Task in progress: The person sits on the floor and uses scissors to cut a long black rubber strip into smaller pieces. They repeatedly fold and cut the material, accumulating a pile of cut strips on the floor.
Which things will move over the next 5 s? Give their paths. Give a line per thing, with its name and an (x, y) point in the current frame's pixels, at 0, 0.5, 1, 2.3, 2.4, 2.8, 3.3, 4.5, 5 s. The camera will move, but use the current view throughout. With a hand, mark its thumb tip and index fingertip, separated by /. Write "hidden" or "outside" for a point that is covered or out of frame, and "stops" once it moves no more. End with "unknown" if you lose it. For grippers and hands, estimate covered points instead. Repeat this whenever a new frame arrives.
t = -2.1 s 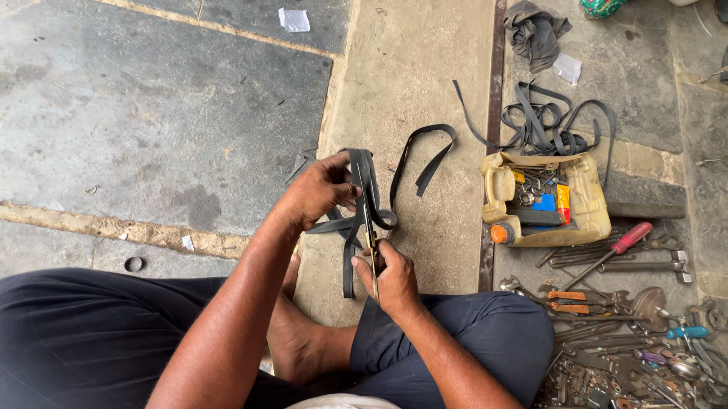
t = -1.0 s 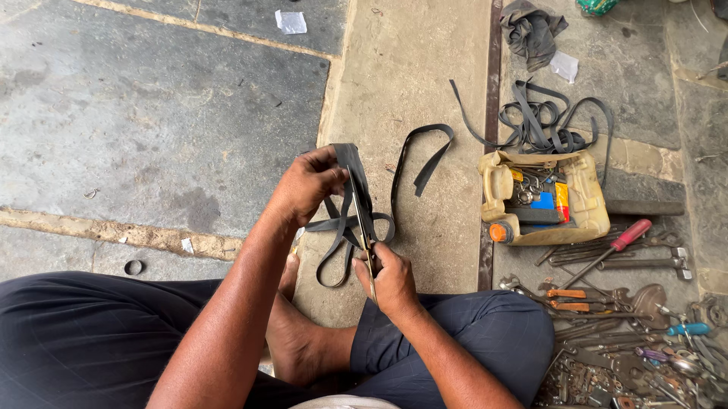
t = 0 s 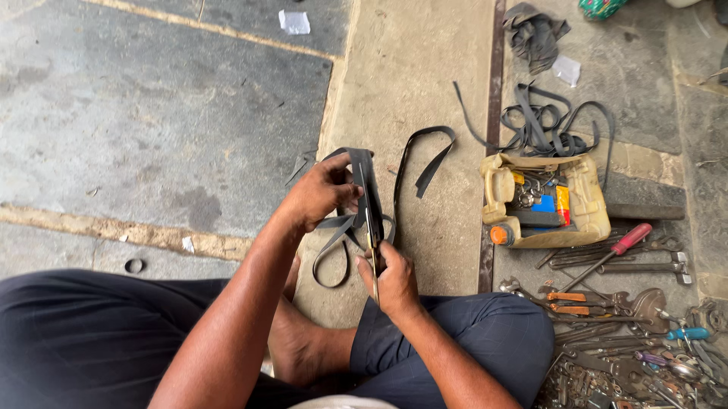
left hand: (356, 193)/(365, 160) (354, 190)/(358, 161) (346, 175)/(354, 151) (348, 174)/(355, 152) (351, 184)/(356, 156) (352, 187)/(359, 156) (356, 193)/(360, 159) (361, 198)/(365, 157) (355, 177)/(360, 131)

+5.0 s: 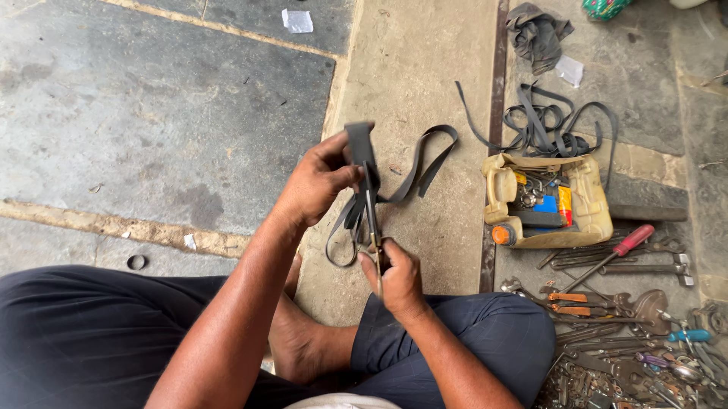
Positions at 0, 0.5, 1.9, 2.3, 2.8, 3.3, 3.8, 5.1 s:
left hand: (358, 175)/(363, 130) (365, 191)/(365, 148) (362, 189)/(365, 156) (352, 175)/(359, 150) (352, 179)/(358, 149) (359, 191)/(362, 152) (359, 196)/(360, 153) (358, 195)/(364, 148)

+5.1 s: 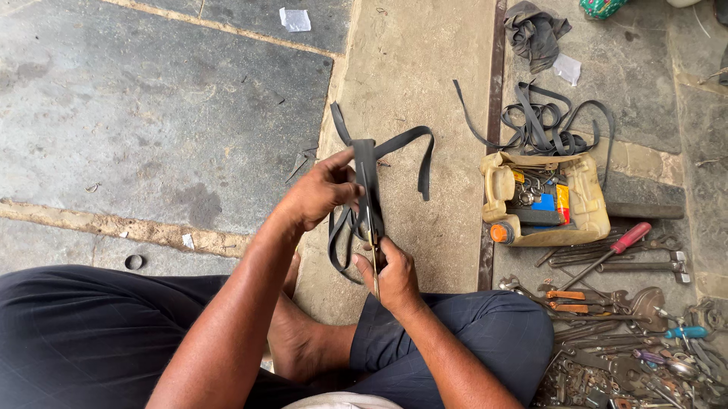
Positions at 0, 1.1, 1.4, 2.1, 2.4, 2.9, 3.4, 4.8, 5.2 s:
left hand: (357, 193)/(363, 147) (353, 174)/(354, 139) (361, 196)/(365, 151) (366, 195)/(372, 149) (353, 175)/(356, 138) (360, 190)/(363, 148) (363, 194)/(368, 151) (360, 181)/(363, 148) (359, 182)/(361, 147)

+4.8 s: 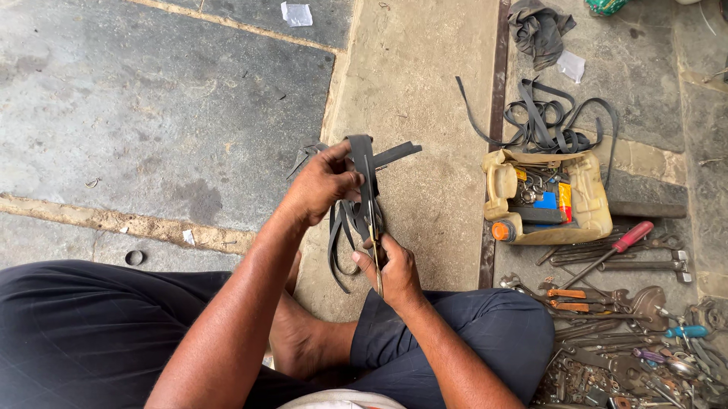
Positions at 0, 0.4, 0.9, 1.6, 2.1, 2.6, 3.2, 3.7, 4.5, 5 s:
left hand: (360, 178)/(364, 145) (359, 179)/(361, 144) (361, 189)/(362, 150) (361, 189)/(362, 150) (352, 169)/(353, 140) (356, 186)/(364, 153) (356, 181)/(353, 149) (355, 175)/(362, 147) (355, 183)/(360, 158) (348, 170)/(356, 151)

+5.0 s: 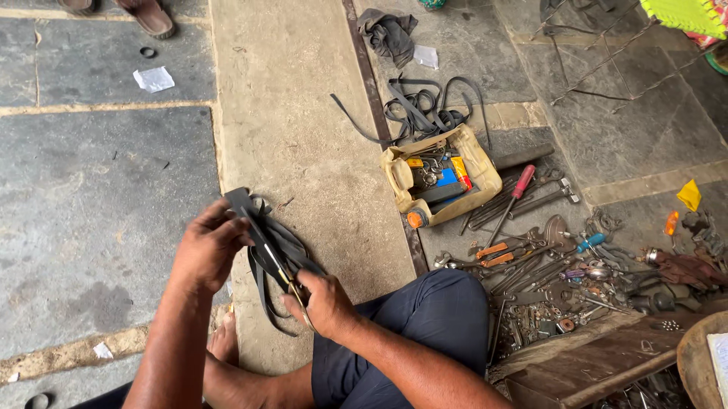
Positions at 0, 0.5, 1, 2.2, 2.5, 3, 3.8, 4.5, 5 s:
left hand: (243, 221)/(246, 199) (258, 236)/(254, 194) (242, 225)/(240, 195) (252, 224)/(245, 190) (245, 217)/(243, 185) (251, 224)/(249, 194) (248, 217)/(248, 190) (252, 223)/(250, 193) (260, 227)/(256, 194)

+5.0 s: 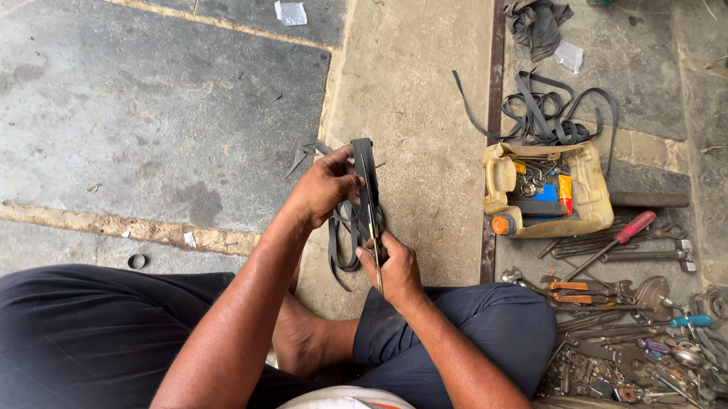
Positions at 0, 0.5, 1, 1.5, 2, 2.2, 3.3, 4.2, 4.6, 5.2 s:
metal scissors with brass handles: (372, 231) (369, 231) (369, 233) (372, 232) (373, 231) (373, 232) (367, 234) (371, 232) (367, 233) (451, 214)
long black rubber strip: (363, 197) (359, 196) (357, 196) (363, 196) (366, 197) (364, 198) (355, 200) (359, 208) stops
left hand: (360, 184)/(364, 152) (353, 177)/(360, 148) (350, 170)/(356, 145) (358, 182)/(366, 150) (364, 181)/(368, 158) (360, 180)/(365, 156) (346, 164)/(346, 167) (358, 177)/(359, 181) (350, 174)/(351, 178) (323, 158)/(324, 161)
right hand: (360, 252)/(371, 248) (356, 252)/(368, 247) (359, 252)/(369, 252) (359, 250)/(370, 250) (359, 252)/(372, 248) (361, 250)/(371, 248) (356, 254)/(366, 253) (357, 252)/(370, 250) (358, 252)/(370, 252) (433, 238)/(464, 223)

